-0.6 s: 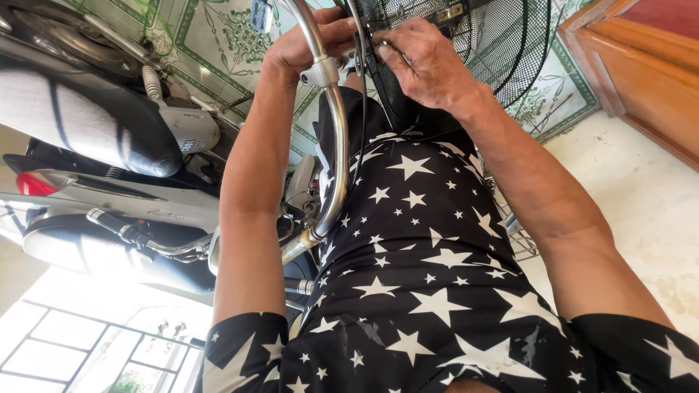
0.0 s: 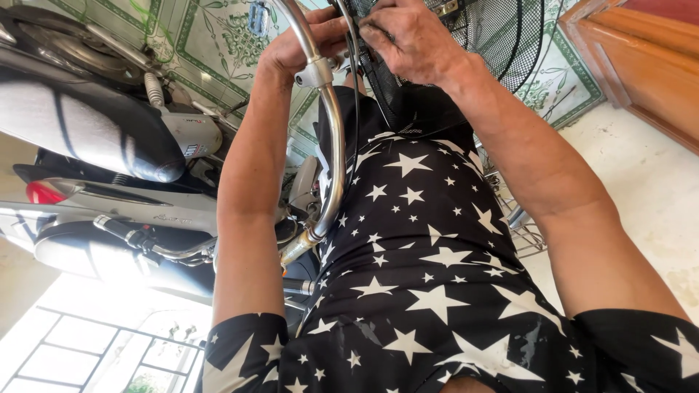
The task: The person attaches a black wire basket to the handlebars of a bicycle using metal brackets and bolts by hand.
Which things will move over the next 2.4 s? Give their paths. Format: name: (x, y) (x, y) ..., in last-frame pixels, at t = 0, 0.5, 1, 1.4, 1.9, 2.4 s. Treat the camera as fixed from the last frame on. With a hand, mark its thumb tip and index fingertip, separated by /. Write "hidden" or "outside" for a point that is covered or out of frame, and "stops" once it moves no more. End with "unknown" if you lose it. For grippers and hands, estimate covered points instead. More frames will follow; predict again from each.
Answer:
small metal wrench: (379, 31) (382, 36) (386, 41) (388, 45) (386, 47) (375, 27)
right hand: (363, 35)/(369, 34) outside/(359, 12) (368, 4)/(377, 2) (372, 48)/(371, 34) (366, 48)/(365, 34) (358, 27)/(361, 29)

